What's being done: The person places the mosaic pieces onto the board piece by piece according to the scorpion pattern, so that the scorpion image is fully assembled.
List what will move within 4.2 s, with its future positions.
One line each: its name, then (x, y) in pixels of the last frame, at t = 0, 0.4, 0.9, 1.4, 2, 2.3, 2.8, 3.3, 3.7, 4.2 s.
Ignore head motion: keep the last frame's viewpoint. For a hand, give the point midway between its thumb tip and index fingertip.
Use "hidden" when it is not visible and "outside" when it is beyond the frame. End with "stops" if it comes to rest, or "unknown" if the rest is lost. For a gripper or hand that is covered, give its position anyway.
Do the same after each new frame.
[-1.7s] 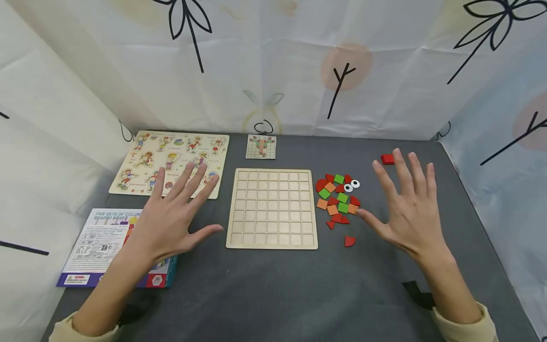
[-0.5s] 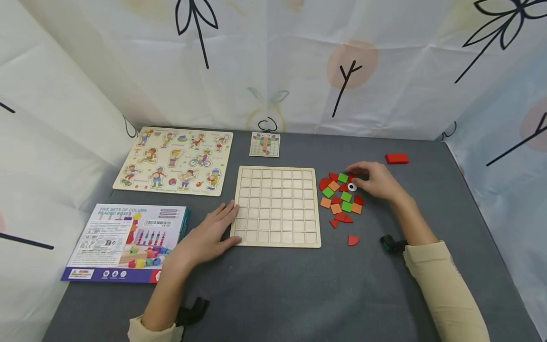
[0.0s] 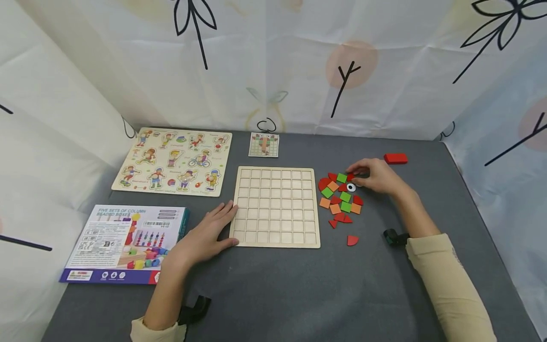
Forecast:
red quarter-circle tile: (350, 177) (351, 175) (343, 174) (322, 179) (310, 183) (308, 183) stops
right hand: (350, 177) (351, 176) (343, 177) (322, 182) (309, 183) (308, 181) (304, 183) (302, 186) (306, 182) (305, 181)

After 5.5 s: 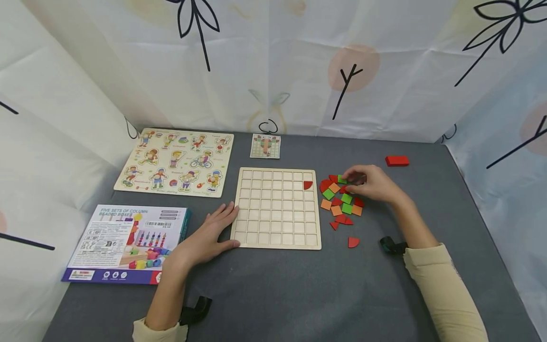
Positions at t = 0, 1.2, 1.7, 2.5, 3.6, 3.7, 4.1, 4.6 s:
green square tile: (342, 180) (341, 177) (317, 181) (298, 185) stops
right hand: (344, 185) (340, 179) (317, 183) (296, 187) (331, 176) (332, 176) (335, 176) (336, 177)

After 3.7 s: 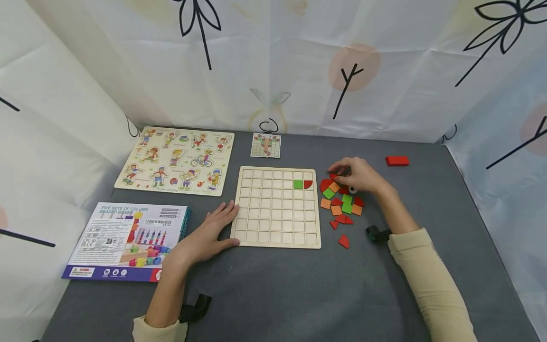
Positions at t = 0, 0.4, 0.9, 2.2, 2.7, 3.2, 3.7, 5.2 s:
red quarter-circle tile: (333, 177) (336, 174) (336, 176) (304, 175) (298, 175) stops
right hand: (332, 176) (335, 176) (336, 177) (307, 177) (300, 177) (296, 178) (302, 175) (352, 191)

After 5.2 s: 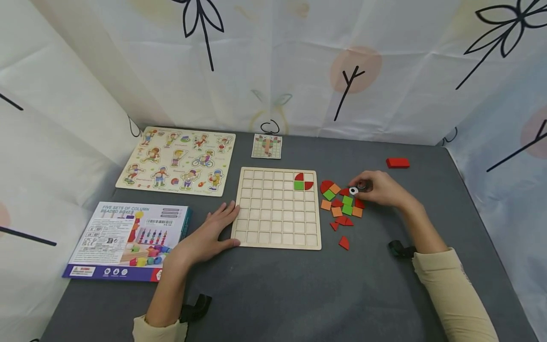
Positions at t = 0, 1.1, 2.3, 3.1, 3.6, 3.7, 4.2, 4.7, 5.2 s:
round white eye tile: (353, 191) (334, 183) (289, 175) stops
right hand: (353, 193) (332, 185) (287, 175) (287, 176) (293, 176) (298, 177) (329, 179) (343, 191) (345, 192)

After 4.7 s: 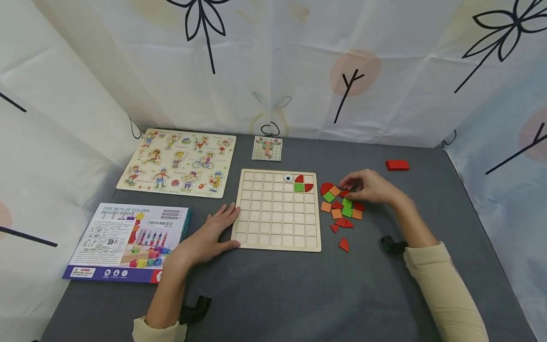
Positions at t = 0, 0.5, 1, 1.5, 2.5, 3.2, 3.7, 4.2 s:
red quarter-circle tile: (344, 193) (345, 193) (346, 190) (347, 188) (307, 185) (290, 184) stops
right hand: (342, 193) (345, 194) (344, 192) (344, 191) (305, 188) (285, 187) (285, 189) (297, 189)

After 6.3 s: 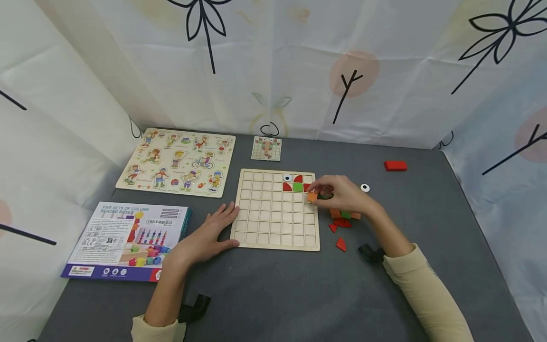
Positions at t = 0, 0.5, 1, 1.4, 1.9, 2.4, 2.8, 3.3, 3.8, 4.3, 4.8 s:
orange square tile: (312, 197) (290, 188) (280, 186) stops
red quarter-circle tile: (327, 185) (327, 185) (327, 185) (327, 185) (327, 185) (327, 185) (327, 185) (326, 182) (328, 181) (326, 177) (304, 178)
right hand: (310, 199) (287, 191) (277, 187) (275, 188) (281, 187) (307, 186) (326, 186) (326, 184) (327, 183) (323, 180) (302, 181)

